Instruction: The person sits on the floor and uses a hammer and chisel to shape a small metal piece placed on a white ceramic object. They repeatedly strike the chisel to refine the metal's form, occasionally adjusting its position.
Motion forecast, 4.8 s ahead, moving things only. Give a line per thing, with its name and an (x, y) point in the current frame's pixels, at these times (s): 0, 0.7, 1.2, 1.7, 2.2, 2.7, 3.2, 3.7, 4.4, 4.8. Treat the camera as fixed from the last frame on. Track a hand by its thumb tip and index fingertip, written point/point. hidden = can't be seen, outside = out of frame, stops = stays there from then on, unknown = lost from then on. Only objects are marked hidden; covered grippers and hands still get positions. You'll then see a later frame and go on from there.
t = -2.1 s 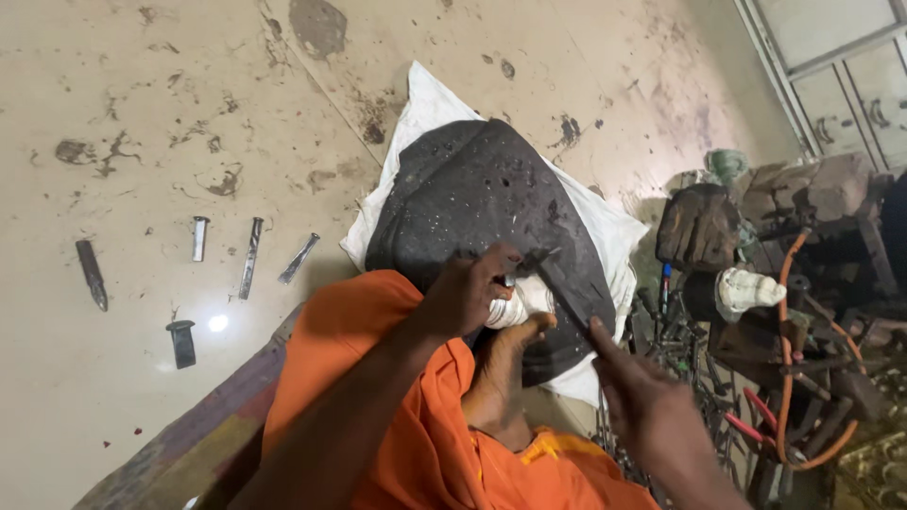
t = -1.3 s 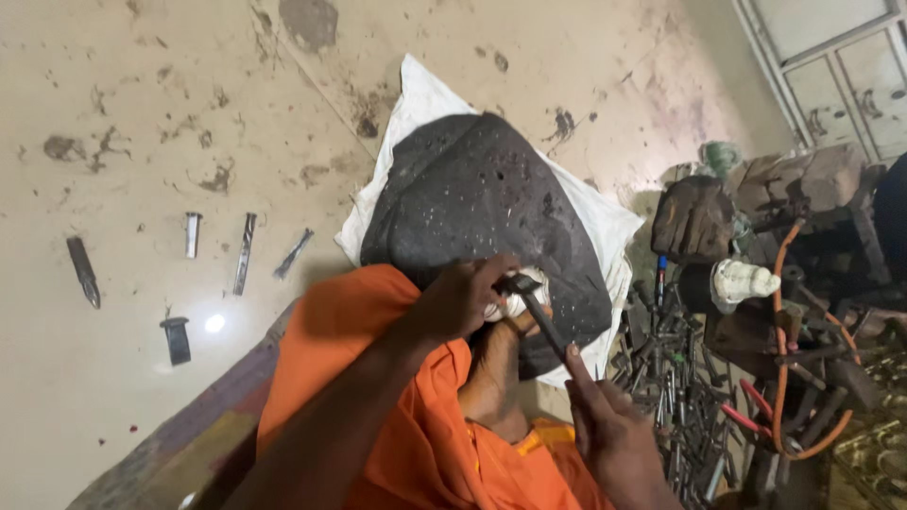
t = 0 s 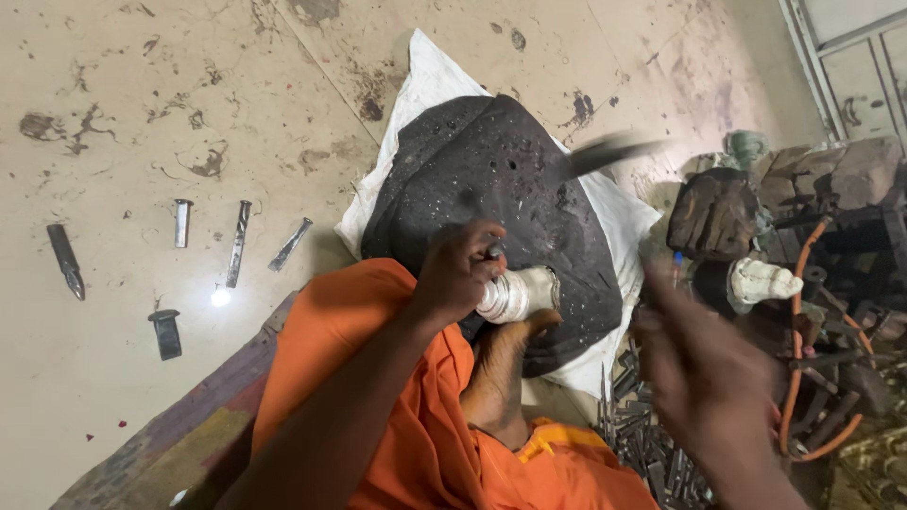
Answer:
metal hammer: (624, 227) (575, 263) (612, 205) (533, 231) (559, 217) (589, 225) (551, 299) (579, 299) (565, 329) (545, 352)
short dark chisel: (493, 258) (482, 255) (476, 255) (478, 257) (487, 259) (492, 267) (494, 276) (487, 283) (491, 295) (486, 306)
left hand: (495, 262)/(504, 233) (491, 263)/(484, 222) (489, 256)/(474, 218) (488, 263)/(477, 218) (488, 272)/(478, 220) (489, 275)/(491, 229) (492, 279)/(503, 243) (486, 282)/(500, 246) (481, 289)/(495, 250) (489, 308)/(503, 288)
right hand: (648, 320)/(658, 266) (639, 304)/(587, 247) (668, 299)/(657, 239) (567, 254)/(533, 214) (620, 282)/(604, 268) (633, 332)/(613, 281) (609, 380)/(591, 314) (639, 400)/(644, 348) (614, 402)/(600, 355) (609, 407)/(594, 369)

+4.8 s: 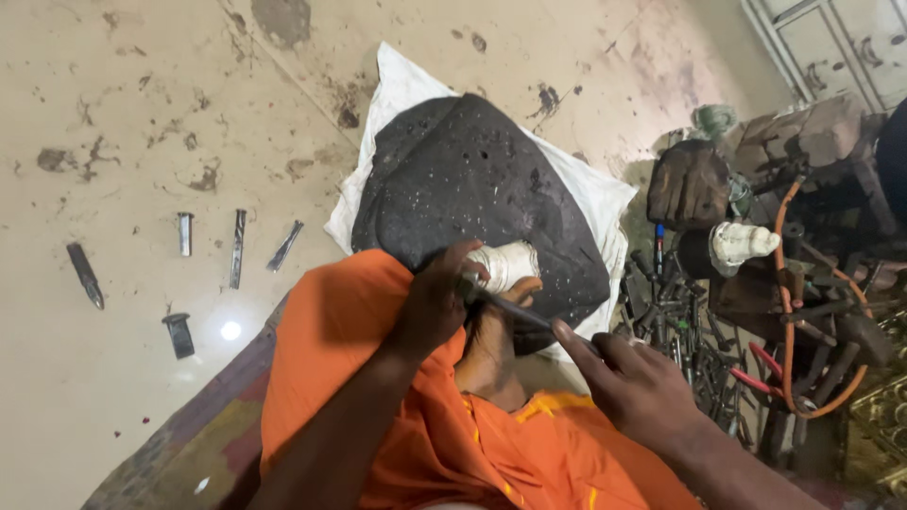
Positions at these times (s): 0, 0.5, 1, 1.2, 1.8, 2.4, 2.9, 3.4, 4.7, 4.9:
metal hammer: (527, 316) (592, 264) (529, 313) (639, 279) (535, 238) (592, 290) (555, 268) (583, 304) (551, 343) (552, 350)
white tiered conical workpiece: (503, 266) (503, 266) (503, 266) (503, 266) (501, 272) (568, 296) (546, 296) stops
short dark chisel: (469, 280) (468, 263) (471, 283) (432, 250) hidden hidden hidden (454, 246) (170, 244) (170, 244)
wide flat chisel: (180, 336) (180, 336) (180, 336) (180, 336) (180, 336) (180, 336) (180, 336) (180, 336) (179, 314) (203, 277)
left hand: (473, 283)/(481, 261) (463, 266)/(469, 218) (478, 281)/(486, 237) (440, 244)/(427, 206) (490, 307)/(484, 234) (556, 314)/(573, 268) (522, 314)/(524, 275) (455, 254)/(469, 239) (185, 304)/(173, 290) (237, 272)/(218, 245)
right hand: (594, 361)/(571, 323) (628, 343)/(637, 298) (590, 368)/(576, 332) (615, 318)/(641, 283) (518, 261)/(515, 246) (564, 296)/(554, 290) (531, 291)/(523, 274) (576, 330)/(572, 327) (541, 370)/(526, 358) (556, 389)/(540, 378)

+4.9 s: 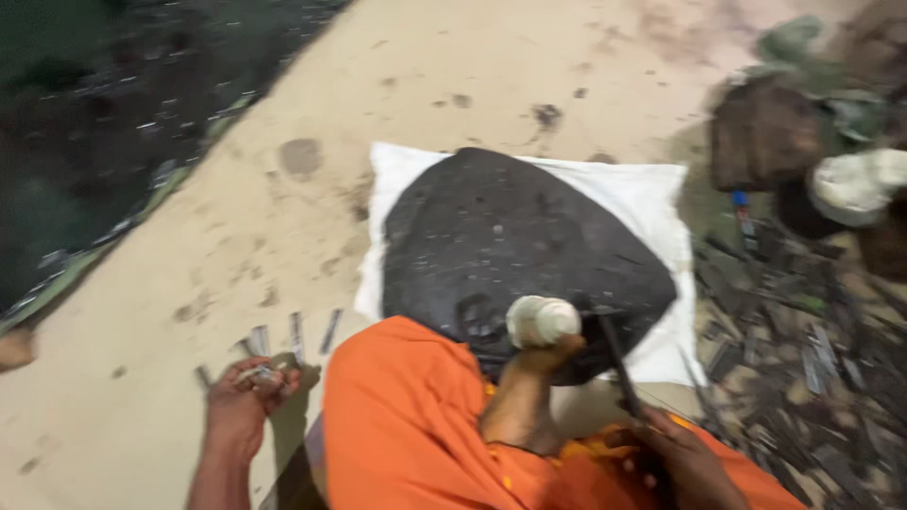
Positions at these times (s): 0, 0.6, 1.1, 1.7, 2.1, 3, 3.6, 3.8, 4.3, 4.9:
metal hammer: (621, 371) (740, 356) (661, 342) (570, 332) (573, 317) (555, 277) (578, 239) (577, 280) (589, 281) (593, 282)
wide flat chisel: (259, 375) (533, 272) (504, 325) (518, 331) (531, 324) (527, 302) (525, 291) (527, 289) (531, 288) (536, 281)
left hand: (290, 364)/(276, 346) (545, 289)/(550, 264) (532, 333)/(522, 302) (539, 337)/(528, 311) (542, 328)/(538, 310) (527, 313)/(525, 263) (549, 314)/(539, 258) (544, 300)/(544, 279) (533, 302)/(538, 253) (536, 296)/(545, 243)
right hand: (633, 416)/(618, 405) (728, 413)/(729, 388) (700, 417)/(708, 369) (695, 445)/(623, 353) (703, 408)/(624, 335) (652, 357)/(590, 276) (646, 331)/(609, 259) (644, 343)/(602, 272) (665, 343)/(630, 274) (655, 345)/(629, 305)

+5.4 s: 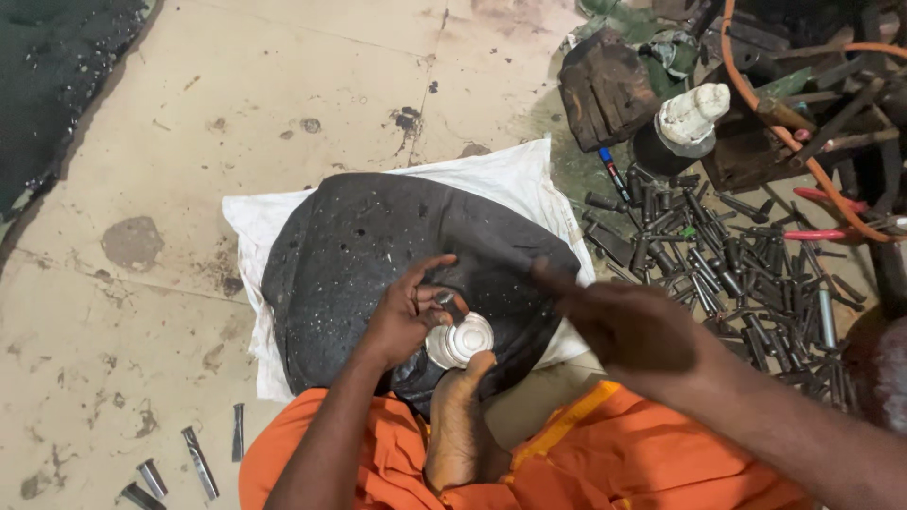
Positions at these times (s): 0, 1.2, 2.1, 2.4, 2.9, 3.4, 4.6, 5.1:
metal hammer: (507, 255) (599, 329) (535, 349) (538, 342) (545, 340) (553, 403) (513, 356) (513, 356)
wide flat chisel: (445, 303) (334, 319) outside outside outside hidden hidden hidden
left hand: (447, 318)/(450, 260) (327, 316)/(328, 296) outside/(304, 478) outside/(144, 494) (197, 498)/(185, 491) (247, 399)/(237, 400) (421, 330)/(409, 328) unknown
right hand: (563, 312)/(535, 261) (610, 365)/(600, 358) (532, 378)/(527, 369) (537, 367)/(534, 358) (546, 364)/(545, 359) (552, 390)/(543, 395) (584, 378)/(587, 350) (837, 262)/(828, 254)

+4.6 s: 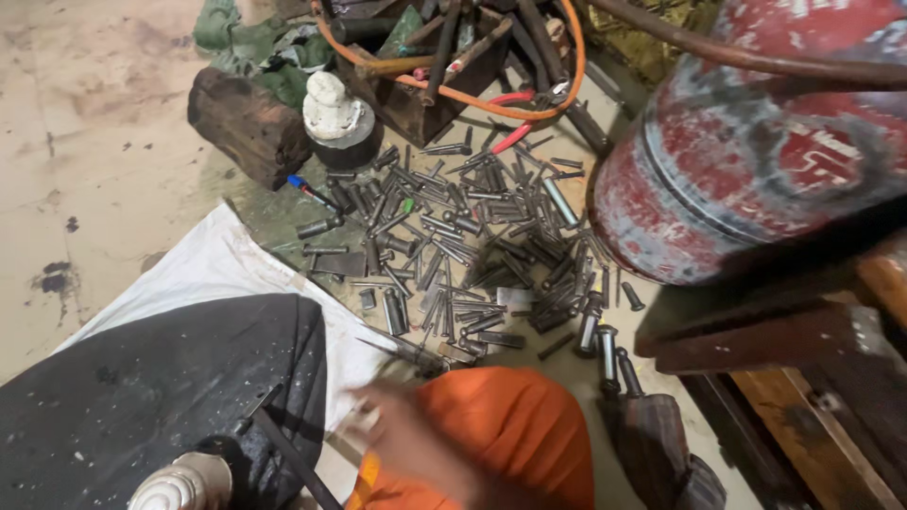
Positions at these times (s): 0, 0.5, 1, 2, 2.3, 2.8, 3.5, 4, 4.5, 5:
metal hammer: (295, 458) (295, 458) (295, 458) (318, 448) (308, 403) (230, 383) (190, 292) (153, 377) (131, 435) (38, 382)
slim steel punch: hidden (522, 180) (423, 262) outside (153, 447) (186, 437) (179, 443) (166, 451) (161, 457) (151, 467)
right hand: (347, 432)/(343, 398) (517, 164)/(510, 160) (514, 180)/(516, 182) (339, 488)/(336, 465) (356, 431)/(357, 425) (308, 408)/(295, 367) (291, 340)/(257, 289) (263, 388)/(243, 360) (230, 432)/(209, 401) (170, 394)/(132, 357)

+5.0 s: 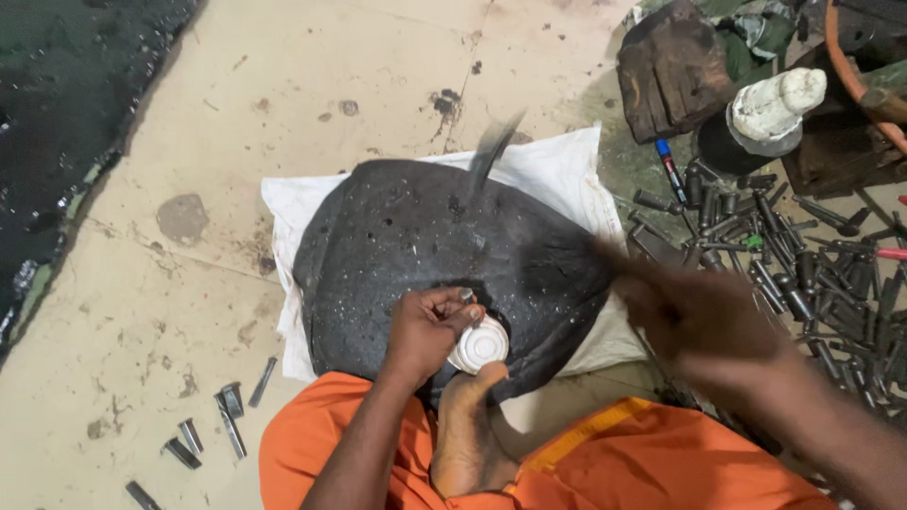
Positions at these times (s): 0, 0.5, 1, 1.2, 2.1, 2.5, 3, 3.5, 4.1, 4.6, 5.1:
metal hammer: (556, 220) (544, 231) (525, 289) (527, 255) (590, 259) (635, 221) (569, 296) (555, 324) (557, 330) (600, 293) (615, 301)
slim steel punch: (466, 302) (459, 306) (451, 310) (452, 310) (471, 299) (474, 299) (474, 297) (475, 300) (484, 303) (488, 301) (493, 303)
left hand: (478, 307)/(476, 305) (471, 310)/(470, 305) (467, 313)/(466, 317) (464, 315)/(462, 316) (474, 303)/(473, 292) (478, 306)/(477, 295) (477, 304)/(478, 299) (477, 305)/(477, 297) (482, 307)/(483, 296) (481, 310)/(482, 300) (485, 312)/(491, 298)
right hand: (613, 294)/(591, 240) (596, 304)/(570, 251) (596, 342)/(564, 299) (593, 339)/(564, 292) (644, 342)/(638, 286) (674, 319)/(680, 256) (623, 361)/(599, 322) (609, 378)/(593, 326) (608, 389)/(593, 338) (638, 384)/(631, 341) (647, 387)/(643, 340)

